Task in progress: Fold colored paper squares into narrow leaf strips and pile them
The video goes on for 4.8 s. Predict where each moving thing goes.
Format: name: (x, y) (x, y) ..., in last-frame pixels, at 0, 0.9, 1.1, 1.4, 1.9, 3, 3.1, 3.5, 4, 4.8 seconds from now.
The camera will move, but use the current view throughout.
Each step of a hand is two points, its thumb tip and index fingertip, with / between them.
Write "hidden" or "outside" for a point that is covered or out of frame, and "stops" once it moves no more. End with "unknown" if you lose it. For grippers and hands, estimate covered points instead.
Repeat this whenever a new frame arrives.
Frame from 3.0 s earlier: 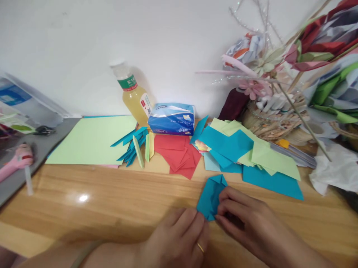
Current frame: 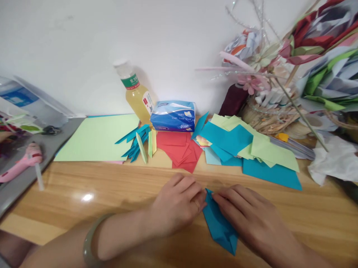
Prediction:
teal paper piece: (220, 222) (220, 222) (219, 223) (218, 216) (216, 191) (216, 188) stops
left hand: (209, 198)/(204, 194) (204, 206)/(204, 204) (206, 207)/(207, 202) (202, 205)/(207, 199) (202, 204)/(204, 193) (204, 194)/(205, 198) (204, 191)/(205, 195) (205, 189)/(206, 194) (204, 186)/(204, 192) (201, 186)/(201, 192)
right hand: (228, 205)/(213, 199) (224, 205)/(209, 195) (220, 203)/(205, 191) (244, 194)/(229, 186) (232, 202)/(220, 192) (235, 196)/(232, 199) (234, 196)/(231, 198) (235, 191)/(232, 196) (235, 186)/(233, 195) (234, 182)/(232, 191)

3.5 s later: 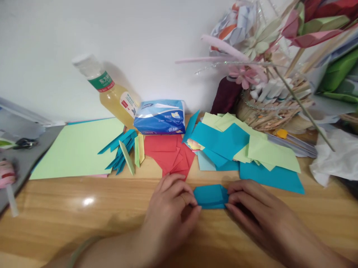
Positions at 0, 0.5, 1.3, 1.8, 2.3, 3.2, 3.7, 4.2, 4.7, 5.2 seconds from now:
left hand: (198, 202)/(199, 208) (197, 198)/(197, 206) (194, 198)/(194, 205) (193, 196)/(192, 202) (194, 195)/(192, 202) (194, 215)/(206, 198) (185, 210)/(197, 202) (202, 210)/(198, 207) (201, 208)/(199, 211) (197, 203)/(195, 211)
right hand: (232, 202)/(229, 208) (231, 197)/(230, 205) (229, 193)/(228, 201) (232, 192)/(232, 199) (247, 220)/(220, 213) (251, 225)/(222, 212) (251, 224)/(224, 210) (234, 203)/(224, 196) (232, 200)/(229, 207) (231, 199)/(229, 206)

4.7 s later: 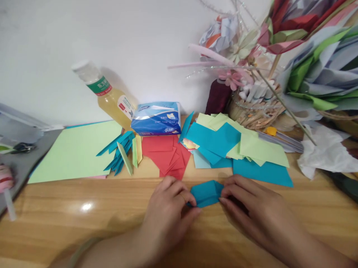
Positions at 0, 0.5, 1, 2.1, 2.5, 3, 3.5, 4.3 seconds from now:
teal paper piece: (206, 194) (206, 193) (206, 192) (205, 194) (206, 195) (212, 207) (211, 207) (211, 203)
left hand: (197, 204)/(195, 207) (194, 199)/(192, 207) (193, 199)/(190, 202) (188, 212)/(198, 204) (184, 217)/(195, 208) (203, 209)/(202, 182) (201, 201)/(208, 197) (207, 216)/(199, 207)
right hand: (226, 194)/(224, 201) (225, 194)/(223, 201) (231, 209)/(211, 202) (238, 219)/(214, 205) (250, 223)/(224, 204) outside (248, 229)/(222, 211) (231, 207)/(222, 198)

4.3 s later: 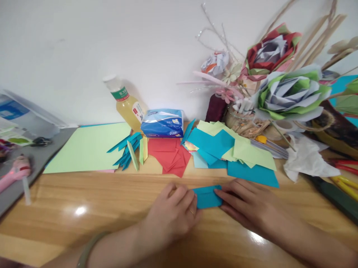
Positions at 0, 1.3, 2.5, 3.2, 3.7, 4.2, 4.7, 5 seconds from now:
teal paper piece: (207, 197) (206, 194) (202, 193) (207, 192) (212, 191) (210, 192) (211, 192) (208, 193)
left hand: (202, 206)/(196, 200) (195, 197)/(195, 202) (189, 194)/(191, 194) (196, 217)/(207, 200) (198, 216)/(206, 201) (200, 216)/(206, 201) (199, 217)/(206, 202) (200, 220)/(206, 202)
right hand: (224, 201)/(217, 194) (222, 195)/(221, 201) (226, 207)/(205, 193) (221, 236)/(208, 198) (234, 195)/(224, 184) (224, 184)/(225, 193) (235, 184)/(224, 180) (210, 231)/(204, 196)

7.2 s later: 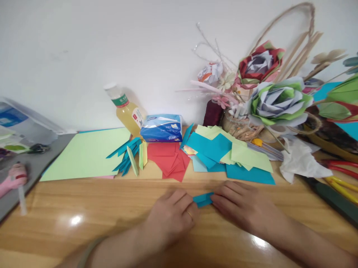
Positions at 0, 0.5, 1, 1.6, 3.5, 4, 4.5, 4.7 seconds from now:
teal paper piece: (203, 199) (203, 197) (207, 196) (199, 198) (149, 185) (117, 149) (124, 149) (124, 149)
light green paper piece: (252, 158) (252, 158) (252, 158) (252, 158) (252, 158) (250, 154) (221, 190) (210, 205)
left hand: (195, 206)/(193, 211) (190, 192)/(189, 197) (193, 194)/(205, 190) (179, 203)/(188, 197) (122, 211)/(122, 212) (104, 162)/(108, 160) (190, 215)/(202, 204) (204, 221)/(208, 215)
right hand: (216, 200)/(213, 202) (214, 190)/(215, 195) (214, 188)/(215, 192) (218, 184)/(219, 192) unknown

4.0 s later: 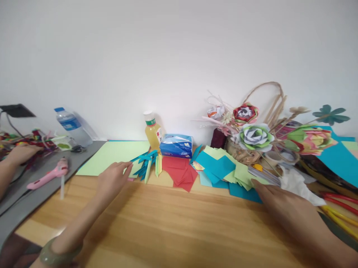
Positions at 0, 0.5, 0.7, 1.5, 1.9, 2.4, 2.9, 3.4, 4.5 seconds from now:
light green paper piece: (251, 177) (221, 197) (213, 212) (207, 213) (208, 217) (209, 219) (210, 219) stops
left hand: (132, 165)/(132, 165) (196, 212)/(206, 204) (207, 224)/(211, 221) (190, 212)/(191, 218) (190, 214)/(193, 218) (187, 216)/(190, 220) (187, 215)/(188, 219) (187, 214)/(188, 219) (201, 221)/(207, 221)

